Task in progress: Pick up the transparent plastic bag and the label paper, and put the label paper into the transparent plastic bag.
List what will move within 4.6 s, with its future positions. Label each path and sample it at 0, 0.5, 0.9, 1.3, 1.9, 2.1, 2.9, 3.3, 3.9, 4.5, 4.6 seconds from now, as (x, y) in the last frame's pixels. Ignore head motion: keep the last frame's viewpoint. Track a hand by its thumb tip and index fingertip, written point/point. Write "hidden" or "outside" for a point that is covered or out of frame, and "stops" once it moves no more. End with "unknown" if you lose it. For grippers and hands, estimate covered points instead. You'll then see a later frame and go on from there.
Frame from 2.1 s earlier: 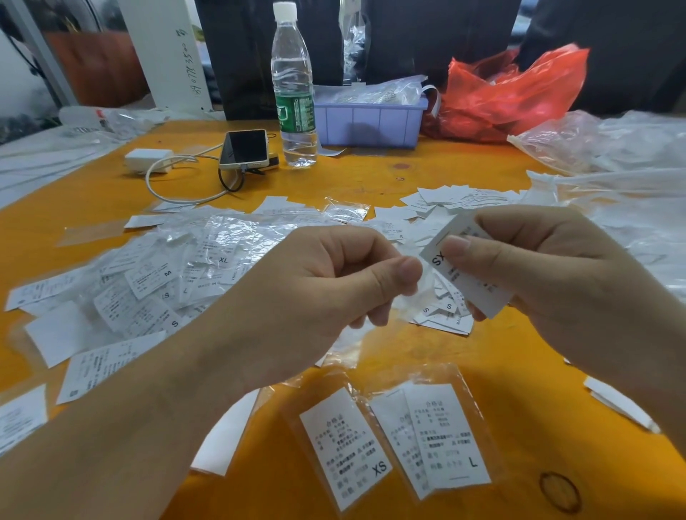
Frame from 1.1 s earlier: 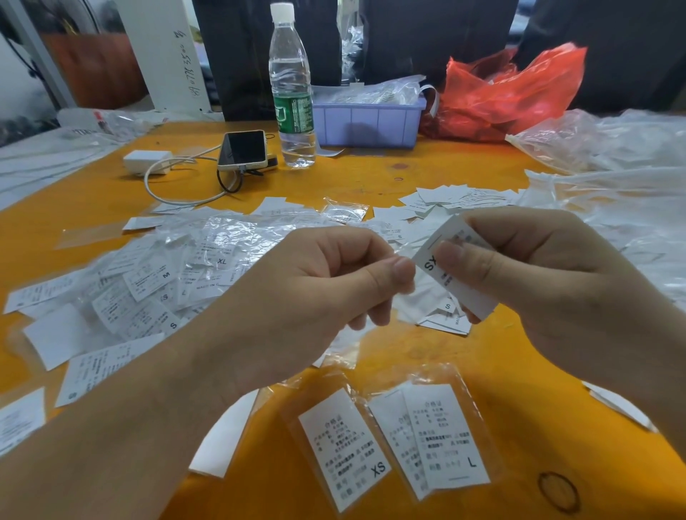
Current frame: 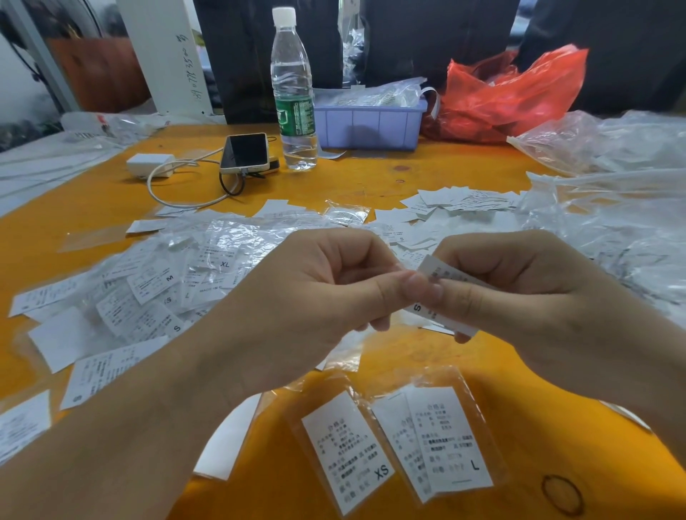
white XS paper label: (452, 295) (456, 268) (458, 268) (459, 259) (468, 270) (465, 273) (439, 300) (446, 297) (446, 303) (412, 275) (413, 276)
small transparent plastic bag: hidden (383, 273) (379, 270) (378, 269) (381, 268) (386, 268) (382, 288) (379, 280) (391, 299) (376, 275) (378, 276)
left hand: (432, 286)/(420, 301) (434, 300)/(412, 295) (429, 291)/(428, 274) (425, 299)/(426, 256) (421, 286)/(423, 271) (420, 283)/(427, 276) (422, 269)/(415, 276) (416, 288)/(429, 278) (421, 296)/(421, 298) (400, 274)/(399, 255) (402, 280)/(398, 255)
right hand: (421, 284)/(429, 317) (432, 283)/(417, 295) (431, 285)/(418, 296) (440, 275)/(421, 279) (428, 275)/(425, 279) (424, 286)/(425, 281) (408, 310)/(402, 322) (403, 301)/(420, 322) (405, 327)/(418, 335) (415, 295)/(403, 304) (417, 296)/(407, 303)

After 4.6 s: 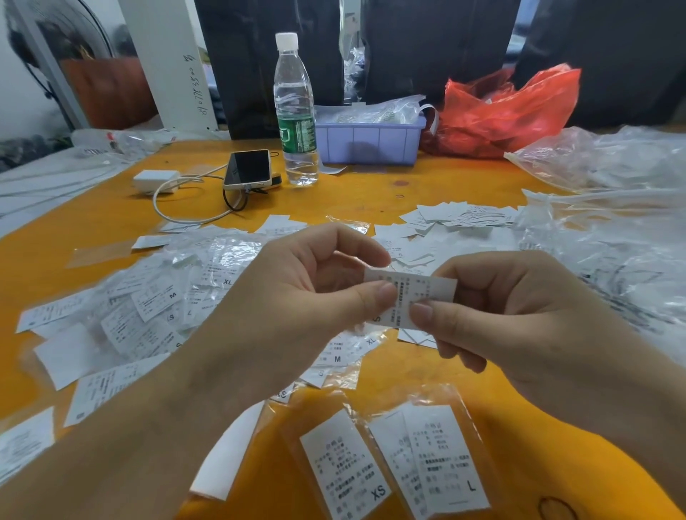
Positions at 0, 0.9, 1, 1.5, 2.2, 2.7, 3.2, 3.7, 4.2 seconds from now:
white XS paper label: (409, 297) (416, 276) (411, 283) (396, 289) (368, 299) (380, 311) (336, 300) hidden hidden
small transparent plastic bag: (375, 297) (374, 281) (372, 285) (371, 287) (366, 298) (380, 311) (340, 300) hidden hidden
white XS paper label: hidden hidden hidden hidden hidden hidden hidden (416, 286) (429, 312)
left hand: (399, 301)/(394, 277) (390, 297)/(394, 280) (395, 299)/(397, 278) (407, 312)/(399, 282) (419, 329)/(412, 290) (387, 305)/(398, 307) (342, 274)/(340, 246) (346, 296)/(367, 295) (370, 322)/(390, 322)
right hand: (413, 317)/(404, 324) (427, 296)/(417, 314) (419, 303)/(412, 320) (410, 309)/(398, 312) (412, 323)/(410, 311) (419, 311)/(420, 325) (432, 279)/(436, 316) (432, 283)/(441, 299) (446, 311)/(422, 293)

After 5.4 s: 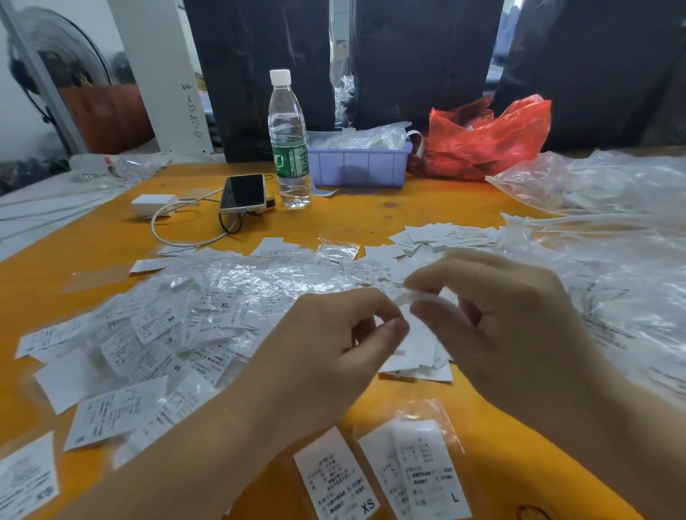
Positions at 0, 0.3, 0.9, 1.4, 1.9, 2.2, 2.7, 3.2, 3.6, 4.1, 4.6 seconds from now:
white XS paper label: (427, 300) (376, 303) (376, 314) (499, 323) (631, 332) (575, 317) (362, 291) (368, 308) (358, 315) (395, 290) (405, 287)
small transparent plastic bag: hidden hidden hidden hidden hidden hidden (396, 247) (368, 284) (367, 289) (331, 261) (331, 284)
left hand: (412, 322)/(407, 336) (406, 311)/(413, 330) (389, 307)/(402, 301) (625, 308)/(656, 307) (643, 330)/(678, 355) (591, 311)/(605, 332) (375, 264)/(379, 265) (363, 299)/(383, 307) (370, 292)/(370, 309) (309, 246)/(320, 261) (337, 274)/(318, 237)
right hand: (417, 306)/(404, 293) (390, 331)/(365, 297) (434, 310)/(405, 295) (670, 338)/(621, 320) (683, 359)/(655, 352) (657, 316)/(653, 342) (420, 284)/(423, 238) (389, 336)/(376, 296) (401, 337)/(350, 333) (401, 305)/(415, 315) (402, 312)/(425, 314)

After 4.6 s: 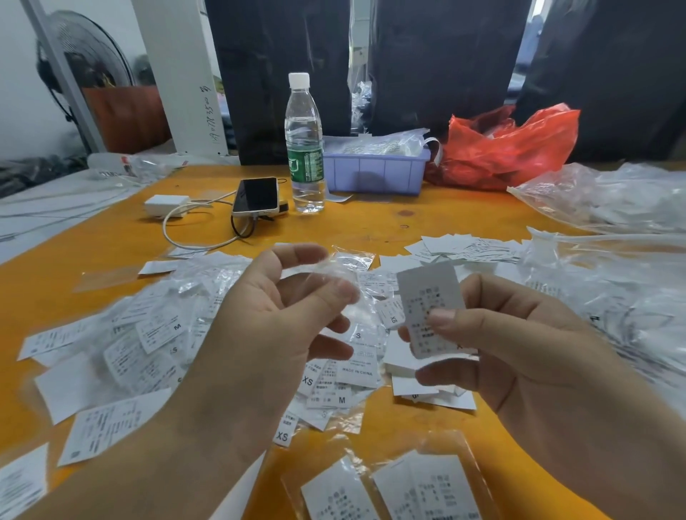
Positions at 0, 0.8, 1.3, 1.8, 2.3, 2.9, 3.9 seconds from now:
white XS paper label: (433, 309) (444, 299) (449, 290) (438, 301) (426, 320) (420, 312) (416, 327)
small transparent plastic bag: (348, 300) (378, 354) (388, 355) (375, 366) (367, 366) (361, 363) (381, 345)
left hand: (356, 291)/(336, 248) (417, 344)/(421, 324) (398, 335)/(408, 332) (403, 341)/(404, 336) (410, 333)/(395, 326) (410, 343)/(390, 314) (402, 362)/(407, 336)
right hand: (430, 337)/(455, 342) (435, 349)/(409, 320) (438, 329)/(417, 301) (434, 331)/(414, 318) (422, 332)/(392, 338) (457, 296)/(430, 296) (407, 355)/(384, 338)

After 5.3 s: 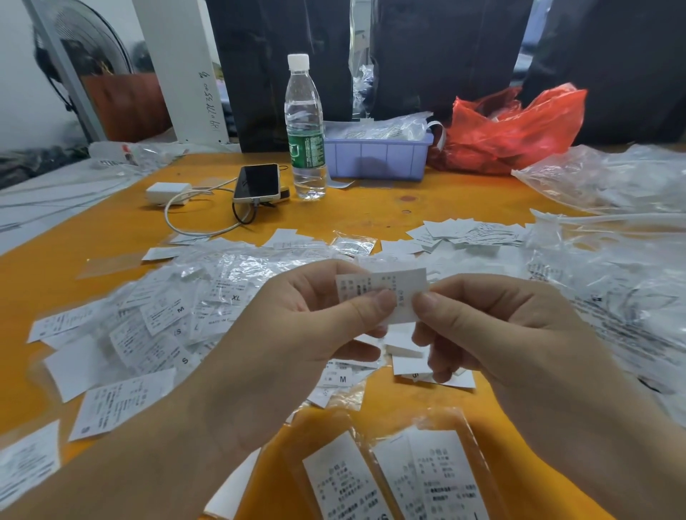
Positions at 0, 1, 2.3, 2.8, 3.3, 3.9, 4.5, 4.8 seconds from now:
white XS paper label: (382, 297) (307, 287) hidden hidden hidden hidden hidden hidden
small transparent plastic bag: (375, 300) (309, 289) hidden hidden hidden hidden hidden hidden
white XL paper label: hidden hidden (381, 280) (480, 312) outside outside (395, 283) (403, 314)
small transparent plastic bag: hidden hidden hidden hidden hidden outside (419, 193) (394, 251)
left hand: (397, 305)/(398, 302) (349, 284)/(340, 266) (369, 281)/(390, 274) (509, 319)/(492, 288) outside outside (408, 285)/(432, 282) (415, 320)/(424, 314)
right hand: (421, 305)/(399, 316) (427, 312)/(420, 315) (423, 311)/(425, 338) outside/(677, 322) outside outside (443, 251)/(449, 264) (423, 313)/(434, 330)

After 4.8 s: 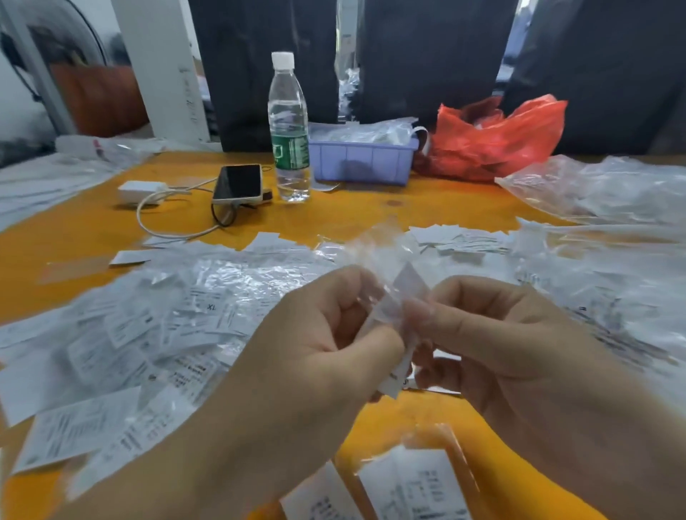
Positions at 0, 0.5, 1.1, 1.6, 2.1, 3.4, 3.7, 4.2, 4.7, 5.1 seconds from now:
white XL paper label: (392, 330) (398, 333) (407, 356) (418, 372) (398, 365) (399, 356) (387, 347) (389, 357) (386, 361) (377, 359)
small transparent plastic bag: (384, 263) (397, 295) (439, 242) (422, 256) (452, 263) (434, 293) (435, 300) (443, 299) (447, 274) (445, 279)
left hand: (406, 339)/(414, 329) (409, 316)/(420, 334) (403, 339)/(426, 345) (431, 338)/(429, 356) (419, 317)/(420, 350) (414, 326)/(426, 325) (387, 323)/(418, 310) (399, 320)/(420, 322) (405, 321)/(419, 322) (397, 312)/(409, 312)
right hand: (416, 333)/(425, 348) (409, 334)/(417, 356) (473, 280)/(420, 282) (401, 321)/(416, 325) (419, 332)/(418, 350) (423, 327)/(417, 345) (416, 339)/(414, 349) (416, 327)/(412, 345) (421, 317)/(403, 348) (405, 344)/(398, 356)

